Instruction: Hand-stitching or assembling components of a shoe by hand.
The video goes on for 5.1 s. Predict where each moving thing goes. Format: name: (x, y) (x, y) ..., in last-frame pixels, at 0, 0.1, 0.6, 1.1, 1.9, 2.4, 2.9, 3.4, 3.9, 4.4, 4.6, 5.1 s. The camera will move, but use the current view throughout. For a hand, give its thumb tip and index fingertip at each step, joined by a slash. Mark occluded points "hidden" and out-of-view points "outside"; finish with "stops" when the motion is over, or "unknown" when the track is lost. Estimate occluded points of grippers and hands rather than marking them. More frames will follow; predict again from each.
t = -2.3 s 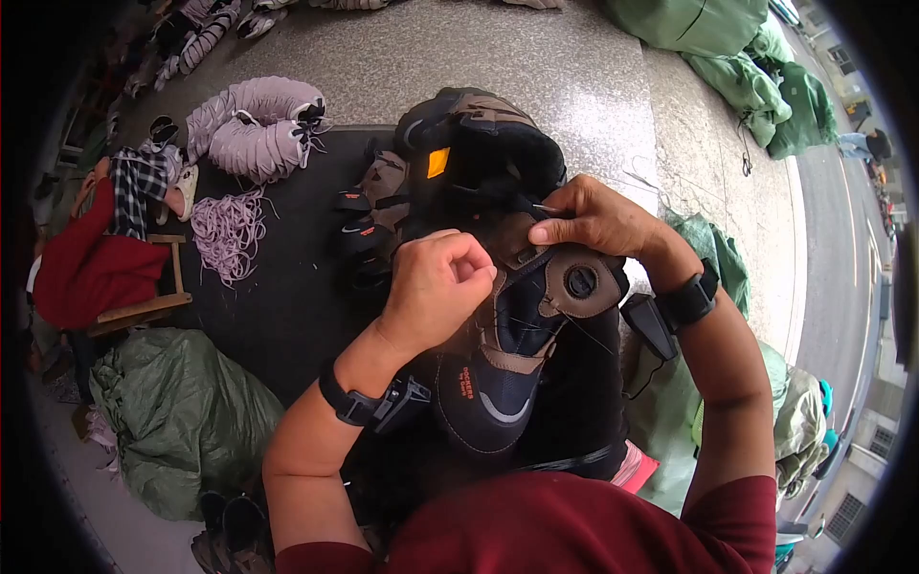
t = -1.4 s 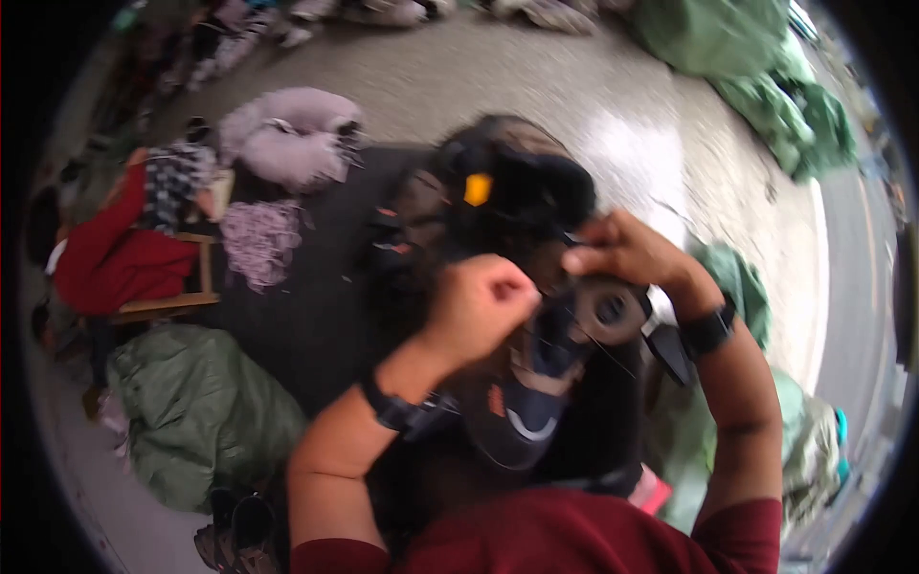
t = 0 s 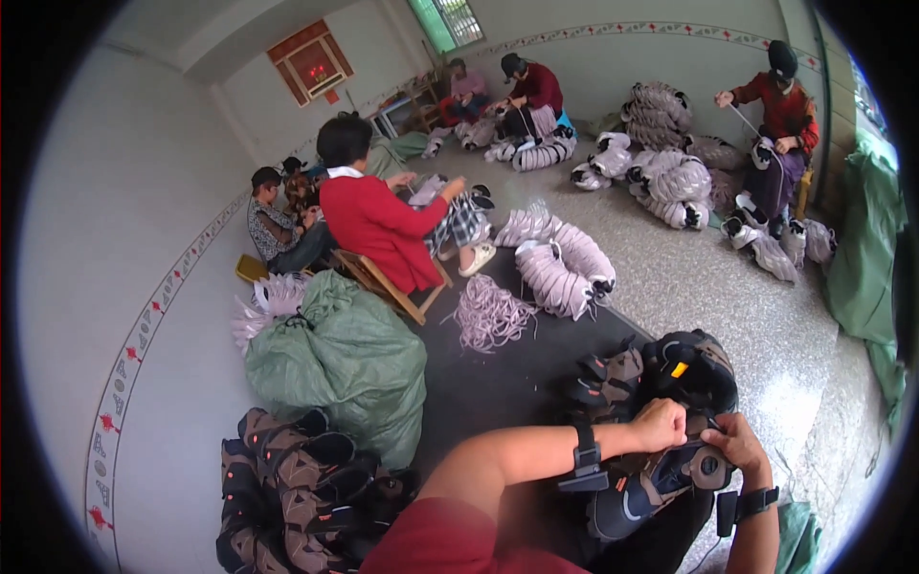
brown and navy shoe upper: (663, 474) (657, 474) (663, 481) (656, 479) (640, 483) (658, 464) (687, 477) stops
metal needle: hidden hidden (711, 424) hidden hidden hidden (720, 404) (722, 400) (693, 495) (700, 522) (715, 515) (750, 497)
thin black lace wire: hidden hidden hidden hidden hidden hidden (677, 459) (684, 455) (684, 477) hidden hidden hidden
left hand: (682, 438)/(677, 434) (679, 436)/(674, 434) (685, 438)/(678, 436) (679, 440)/(677, 435) (706, 414)/(700, 419) (668, 380)/(672, 388) (693, 420)/(688, 434) (687, 428)/(683, 439) (691, 451)/(684, 460) (688, 500)/(686, 496) (681, 504)/(680, 499) (668, 507)/(669, 502)
right hand: (703, 438)/(711, 443) (702, 435)/(710, 440) (700, 436)/(711, 442) (700, 440)/(706, 421) (738, 387)/(737, 392) (708, 446)/(719, 424) (703, 437)/(709, 412) (703, 435)/(711, 422) (690, 497)/(688, 495) (706, 519)/(705, 515) (717, 499)/(716, 493) (739, 477)/(737, 471)

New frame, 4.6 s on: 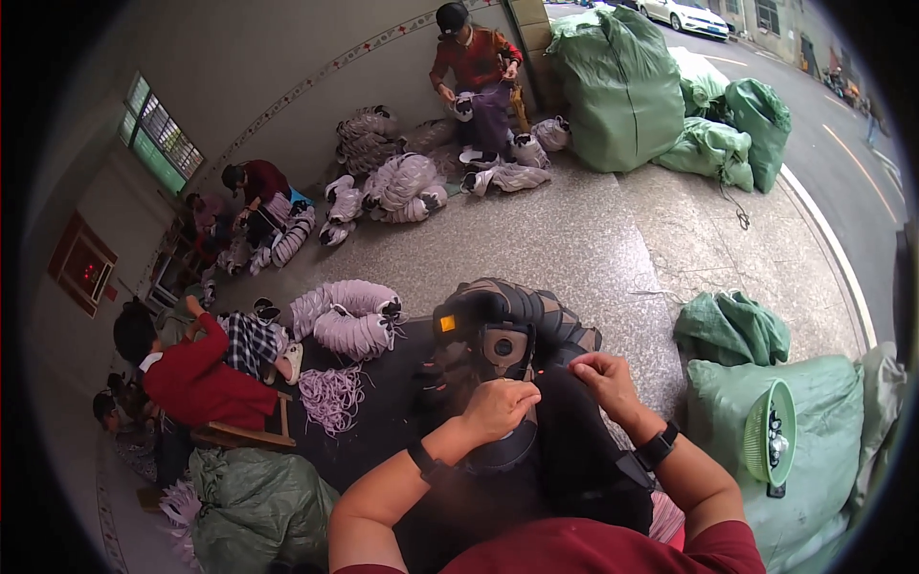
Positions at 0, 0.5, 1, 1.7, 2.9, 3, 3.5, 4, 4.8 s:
metal needle: (584, 380) (604, 344) (617, 321) (556, 358) (537, 326) (537, 326) (542, 343) (532, 348) (529, 348)
thin black lace wire: hidden hidden hidden (527, 376) (519, 338) (519, 338) (521, 361) stops
left hand: (537, 398)/(537, 395) (535, 408)/(534, 405) (532, 411)/(530, 409) (533, 328)/(511, 319) (517, 337)/(519, 333) (517, 337)/(519, 333) (513, 334)/(512, 328) (507, 329)/(513, 322) (504, 329)/(513, 324)
right hand: (575, 369)/(572, 367) (576, 342)/(571, 339) (588, 320)/(583, 320) (535, 368)/(534, 367) (521, 341)/(521, 344) (520, 342)/(521, 344) (530, 360)/(530, 364) (526, 366)/(526, 370) (524, 365)/(524, 368)

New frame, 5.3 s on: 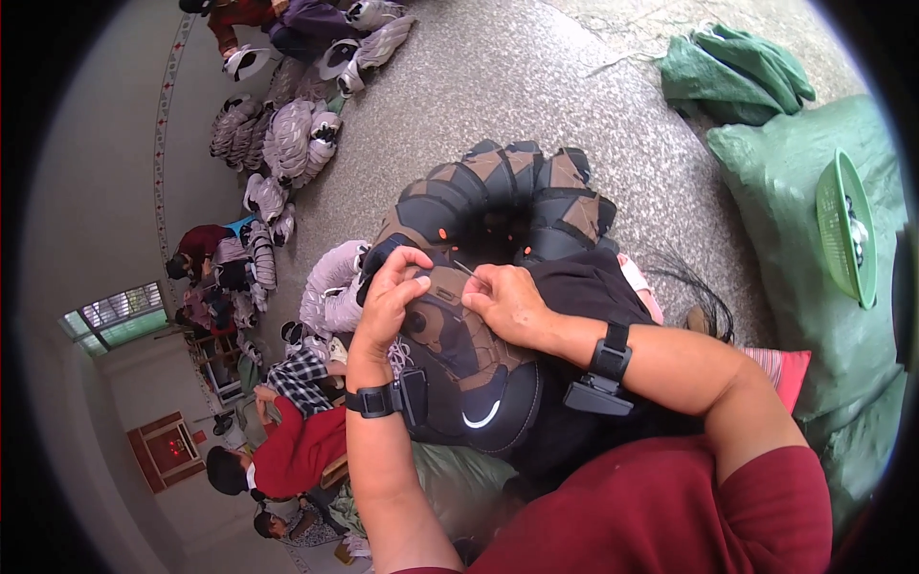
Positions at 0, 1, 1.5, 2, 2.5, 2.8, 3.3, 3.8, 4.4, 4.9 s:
brown and navy shoe upper: (462, 347) (486, 328) (469, 343) (474, 357) (497, 348) (503, 367) (467, 348) stops
metal needle: (465, 268) hidden hidden hidden (380, 330) (380, 336) (378, 348) (377, 365) (578, 399) (655, 404)
thin black lace wire: (461, 304) hidden hidden hidden hidden hidden hidden (381, 403) (407, 404) hidden
left hand: (427, 282)/(430, 264) (436, 277)/(431, 277) (362, 274)/(365, 275) (368, 326)/(373, 313) (421, 321)/(374, 293) (430, 337)/(367, 314) (372, 390)/(377, 379) (358, 401)/(364, 388) (367, 410)/(370, 402) (401, 396)/(402, 385)
right hand: (469, 298)/(474, 296) (465, 285)/(464, 282) (417, 275)/(412, 279) (386, 361)/(395, 362) (385, 349)/(369, 320) (390, 342)/(400, 343) (372, 364)/(371, 359) (376, 388)/(374, 381) (659, 338)/(652, 337) (663, 412)/(659, 401)

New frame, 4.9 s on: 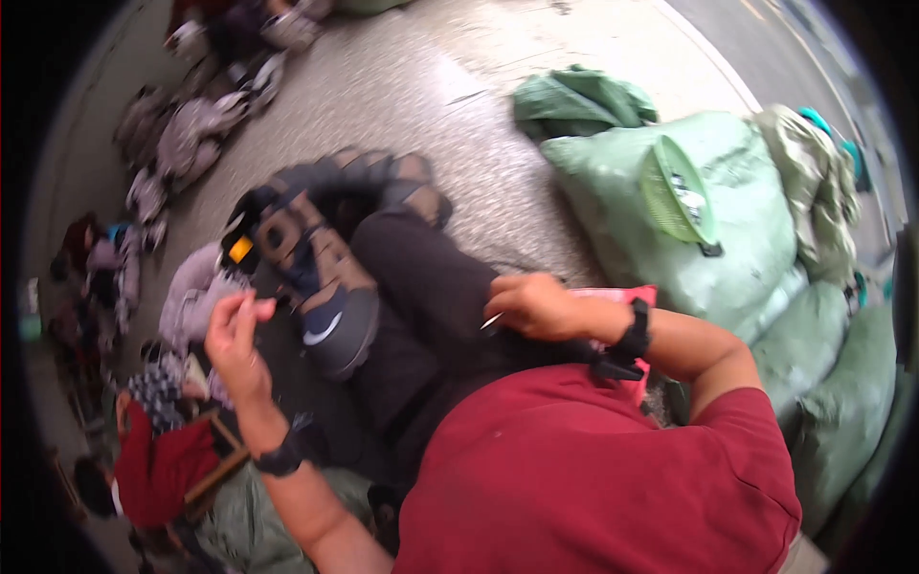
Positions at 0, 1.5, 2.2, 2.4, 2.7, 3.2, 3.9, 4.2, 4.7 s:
metal needle: (491, 320) hidden hidden hidden (509, 122) (312, 197) (316, 212) stops
round black and white lacing dial: hidden hidden hidden hidden (505, 161) (311, 224) (316, 244) stops
left hand: (247, 302)/(249, 294) (292, 283)/(294, 279) (303, 275)/(305, 273) (302, 279)/(305, 277) (295, 272)/(298, 271) (286, 294)/(286, 293) (297, 293)/(294, 287) stops
right hand: (501, 327)/(495, 317) (692, 211)/(697, 211) (692, 189)/(693, 197) (698, 152)/(688, 154) (520, 143)/(502, 146) (320, 203)/(295, 221) (325, 227)/(303, 242) stops

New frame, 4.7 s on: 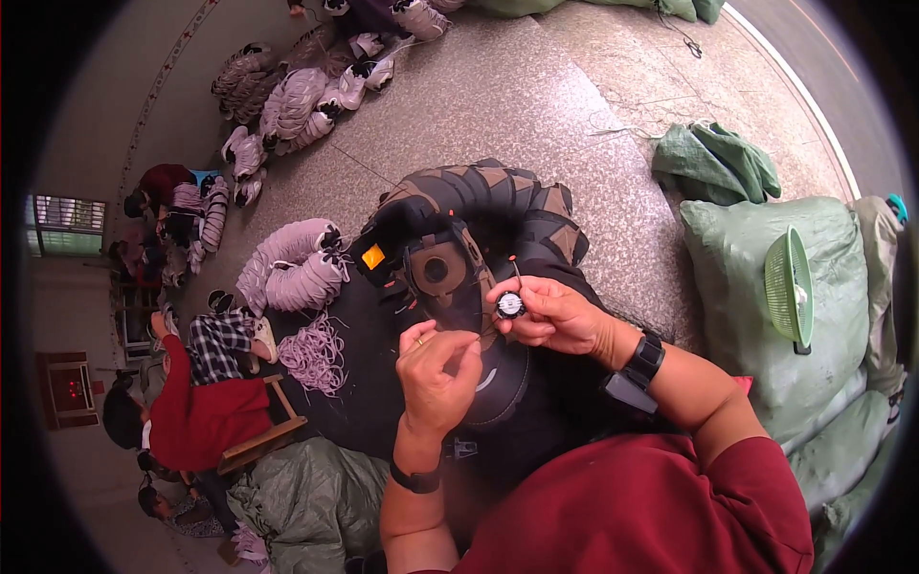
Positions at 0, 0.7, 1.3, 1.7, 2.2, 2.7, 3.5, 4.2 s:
metal needle: (517, 270) (508, 288) (499, 288) hidden hidden hidden hidden hidden
round black and white lacing dial: (510, 304) (501, 318) (488, 324) (481, 340) hidden hidden hidden hidden
left hand: (474, 345)/(474, 342) (488, 340)/(489, 338) (479, 344)/(476, 332) (466, 327)/(471, 317) (451, 383)/(453, 379) (435, 393)/(433, 382) (429, 343)/(427, 340) (435, 351)/(434, 340)
right hand: (527, 289)/(491, 296) (514, 307)/(484, 312) (501, 314)/(475, 320) (487, 328)/(468, 333) (476, 326)/(455, 299) (428, 379)/(422, 369) (441, 340)/(434, 335) (437, 342)/(434, 341)

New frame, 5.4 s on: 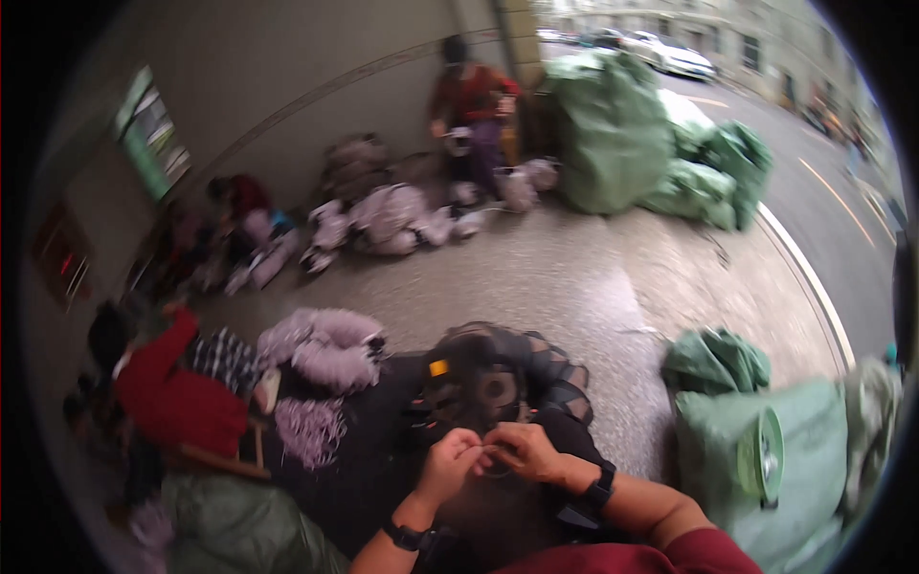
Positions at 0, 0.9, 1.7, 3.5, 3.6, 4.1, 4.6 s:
left hand: (485, 447)/(486, 443) (471, 460)/(468, 458) (460, 465)/(460, 464) (474, 488)/(469, 490) (475, 487)/(469, 491) (482, 491)/(477, 488) (488, 484)/(485, 483)
right hand: (495, 450)/(492, 443) (482, 458)/(478, 456) (469, 467)/(465, 465) (485, 486)/(480, 485) (488, 485)/(483, 481) (491, 486)/(481, 482) (493, 475)/(495, 472)

